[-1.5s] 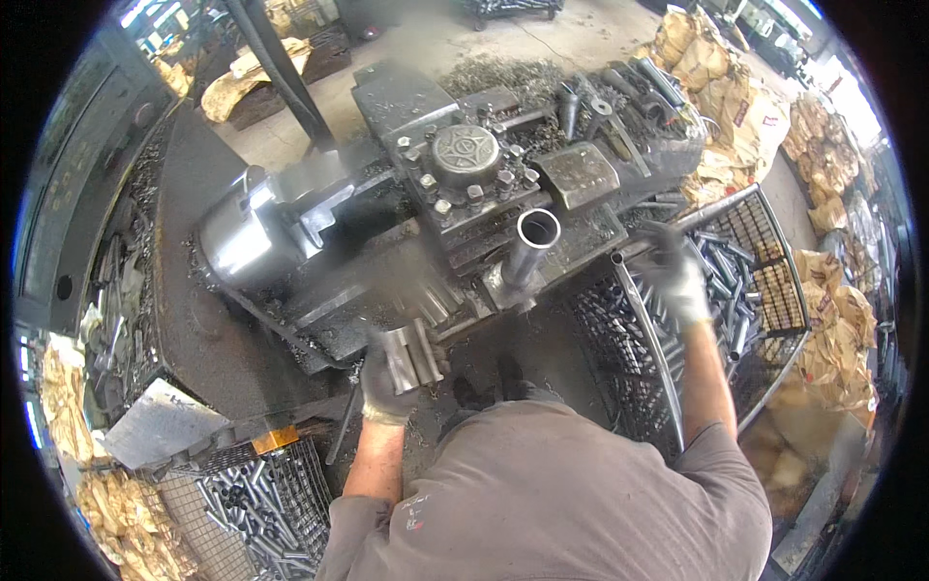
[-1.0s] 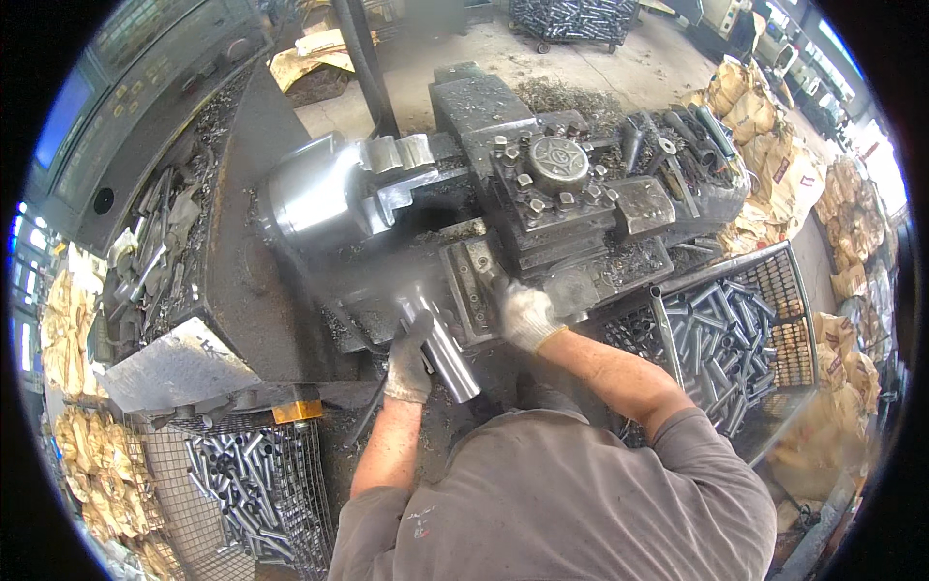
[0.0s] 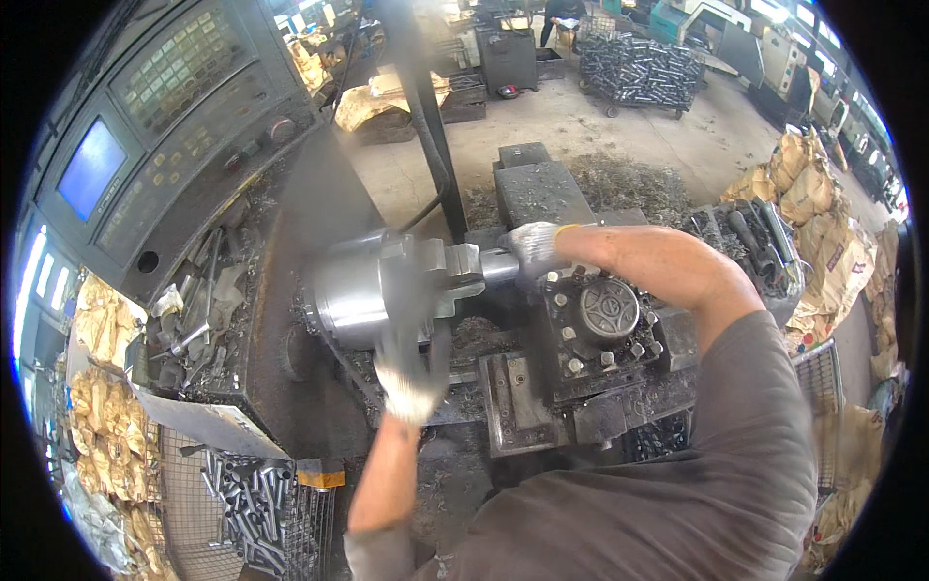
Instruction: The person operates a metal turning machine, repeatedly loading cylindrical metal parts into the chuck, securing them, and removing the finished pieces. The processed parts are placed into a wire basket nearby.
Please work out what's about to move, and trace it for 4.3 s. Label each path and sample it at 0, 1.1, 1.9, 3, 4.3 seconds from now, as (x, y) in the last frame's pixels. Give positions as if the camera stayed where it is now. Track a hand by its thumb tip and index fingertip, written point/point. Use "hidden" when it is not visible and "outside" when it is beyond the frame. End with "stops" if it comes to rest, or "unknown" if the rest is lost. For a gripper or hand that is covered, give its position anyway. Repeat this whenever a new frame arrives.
left hand: (433, 329)/(425, 302) (302, 497)/(275, 493) (451, 411)/(438, 400) outside (599, 576)/(605, 572)
right hand: (529, 289)/(511, 255) (591, 344)/(581, 320) (549, 467)/(536, 452) (446, 552)/(447, 546) unknown

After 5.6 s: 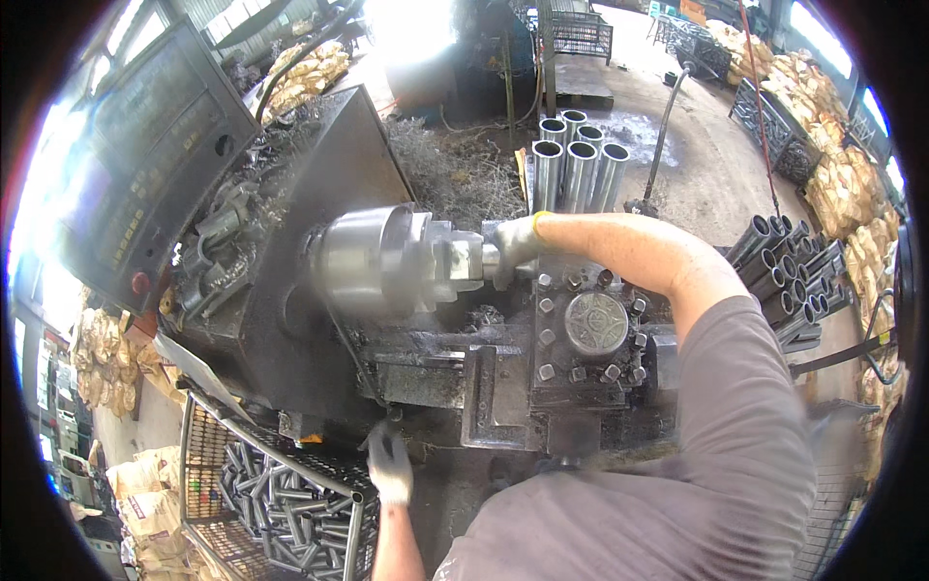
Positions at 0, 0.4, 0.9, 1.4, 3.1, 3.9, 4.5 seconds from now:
steel tube: (492, 257) (619, 206) (476, 451) (504, 445) (595, 439) stops
split steel clamping sleeve: (464, 257) (599, 185) (482, 397) (478, 437) (393, 379) (437, 402) (471, 255)
steel tube: (608, 177) (608, 177) (608, 177) (608, 177) (425, 398) (464, 404) (505, 257)
left hand: (394, 437)/(382, 424) (386, 283)/(375, 218) (475, 417)/(474, 357) (463, 404)/(478, 397) (408, 390)/(405, 365) (479, 351)/(504, 349) (348, 457)/(359, 452)
right hand: (503, 290)/(510, 266) (622, 251)/(632, 207) (490, 493)/(503, 443) (504, 477)/(515, 462) (447, 430)/(443, 389) (468, 470)/(472, 384) (529, 288)/(521, 260)

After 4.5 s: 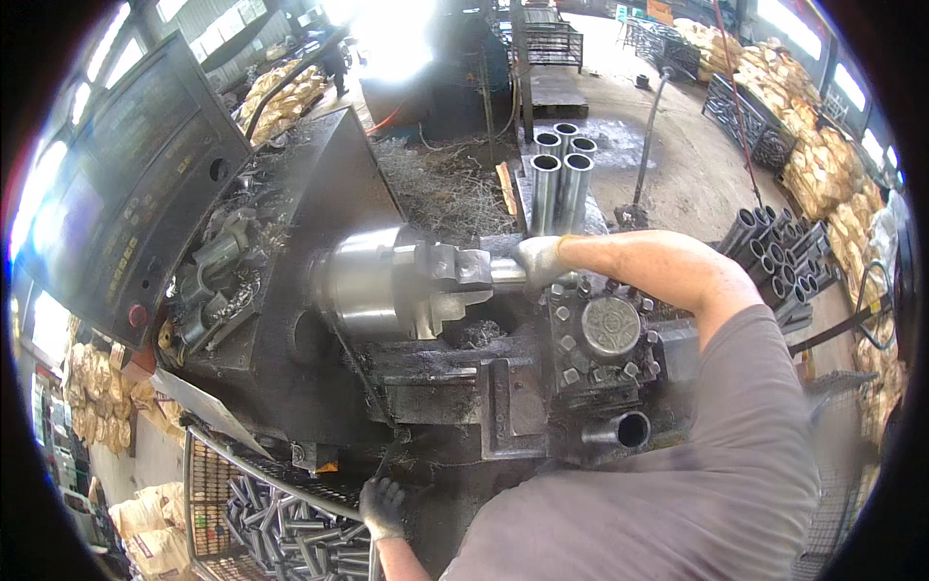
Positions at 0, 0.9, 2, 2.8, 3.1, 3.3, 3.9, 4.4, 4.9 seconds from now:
steel tube: (615, 430) (615, 430) (615, 430) outside outside outside hidden hidden hidden
left hand: (363, 482)/(374, 476) (304, 480)/(306, 479) (450, 511)/(446, 510) outside outside outside outside outside outside
right hand: (533, 298)/(522, 271) (550, 265)/(541, 228) (644, 448)/(648, 421) outside outside outside unknown

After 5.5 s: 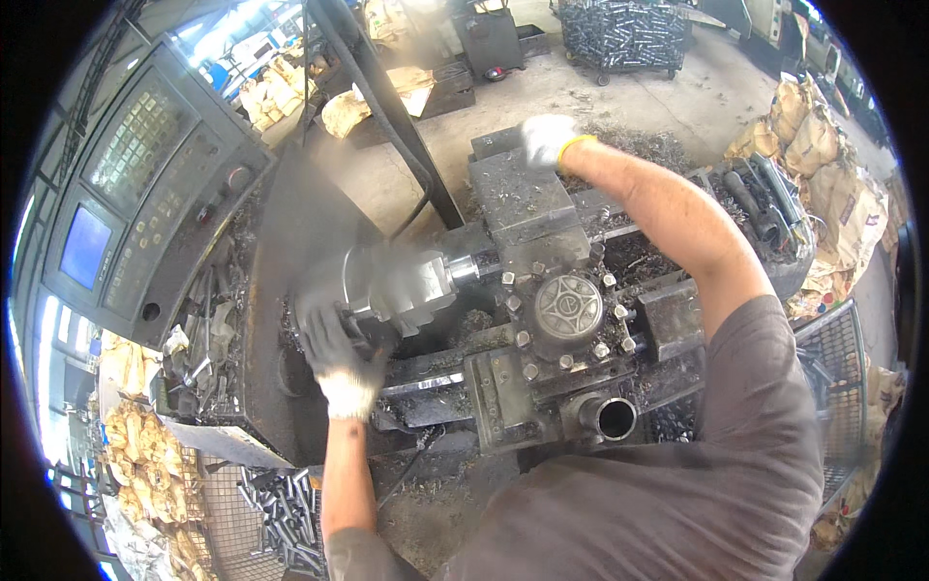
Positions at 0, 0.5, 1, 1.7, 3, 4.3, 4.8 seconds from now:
steel tube: (463, 269) (455, 269) (499, 222) (501, 427) hidden hidden hidden
split steel clamping sleeve: hidden hidden (464, 228) (500, 439) (434, 369) (440, 265) (426, 280)
steel tube: (605, 418) (605, 418) (605, 418) (605, 418) (441, 406) (453, 258) (452, 273)
left hand: (374, 349)/(330, 306) (359, 296)/(329, 258) (373, 269)/(336, 239) (493, 417)/(505, 405) (403, 398)/(427, 373) (336, 488)/(343, 477) (288, 483)/(261, 478)
right hand: (530, 162)/(537, 154) (482, 287)/(490, 275) (560, 227)/(546, 189) (522, 455)/(536, 435) (449, 432)/(478, 397) (475, 281)/(448, 244) (576, 328)/(565, 295)

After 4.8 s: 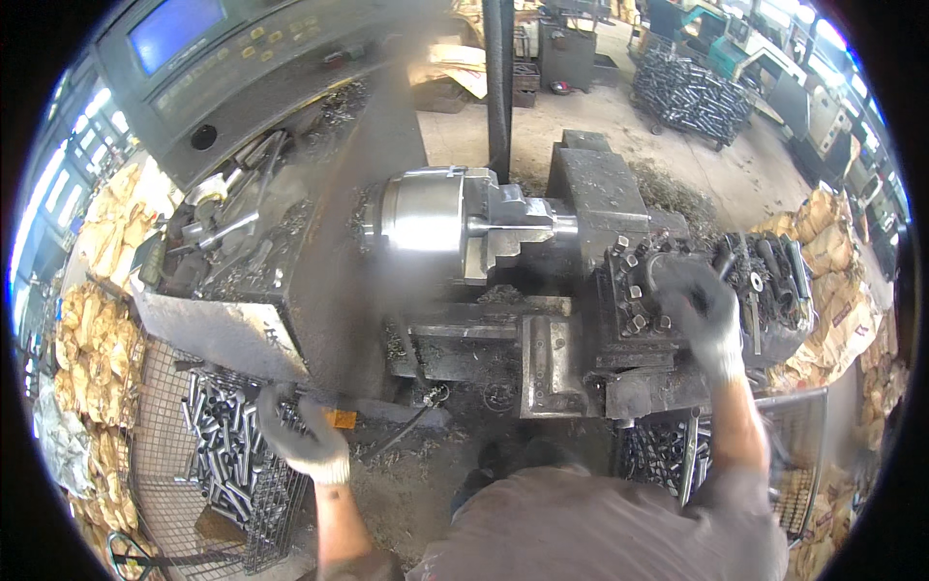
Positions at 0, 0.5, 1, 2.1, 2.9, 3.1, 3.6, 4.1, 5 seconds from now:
steel tube: hidden hidden hidden hidden hidden hidden (215, 464) (201, 485) outside
left hand: (295, 402)/(264, 386) (342, 101)/(316, 60) (415, 562)/(414, 562) outside (183, 555)/(176, 558) (181, 557)/(178, 557) (184, 563)/(181, 562) (181, 552)/(178, 554) outside
right hand: (672, 299)/(669, 270) (626, 408)/(623, 386) (507, 471)/(494, 459) (383, 549)/(381, 541) (230, 479)/(231, 468) (213, 473)/(213, 467) (219, 469)/(220, 467) (203, 485)/(202, 484) outside

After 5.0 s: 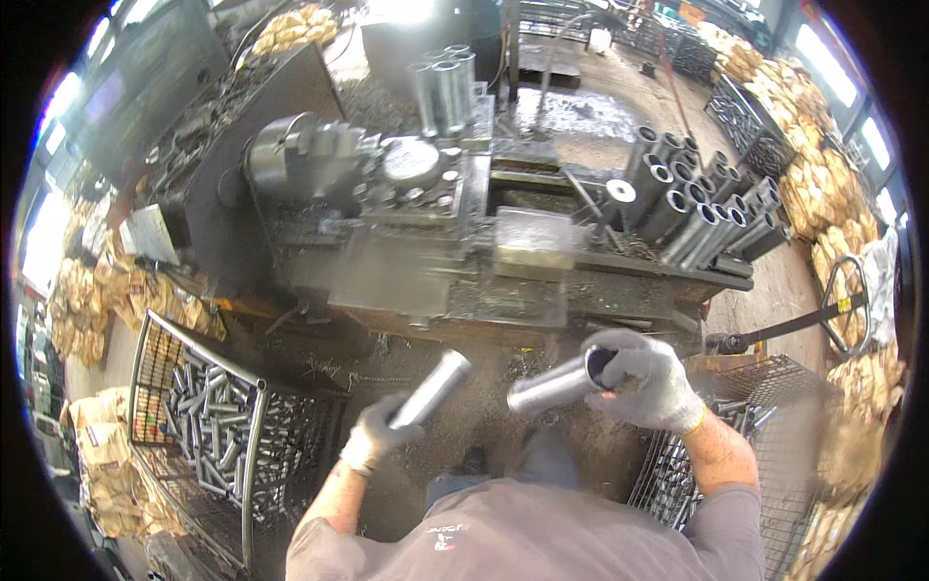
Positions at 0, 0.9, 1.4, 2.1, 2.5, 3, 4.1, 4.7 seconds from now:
split steel clamping sleeve: hidden (352, 149) (352, 149) (352, 149) (352, 149) (379, 130) (324, 308) (322, 280)
steel tube: (370, 147) (370, 147) (370, 147) (370, 147) (375, 158) (403, 126) (352, 318) (508, 182)
steel tube: (430, 391) (339, 226) (340, 228) (340, 228) (340, 228) (340, 228) (340, 228) (316, 234)
steel tube: (559, 383) (406, 257) stops
left hand: (421, 432)/(410, 398) (353, 245)/(349, 197) (303, 140)/(305, 119) (296, 147)/(303, 112) (288, 154)/(285, 114) (298, 147)/(291, 110) (306, 285)/(329, 291) (322, 239)/(319, 221)
right hand: (591, 399)/(610, 382) (416, 272)/(411, 244) (435, 140)/(450, 138) (422, 141)/(440, 138) (388, 177)/(389, 171) (447, 137)/(449, 119) (361, 359)/(376, 326) (532, 244)/(556, 237)

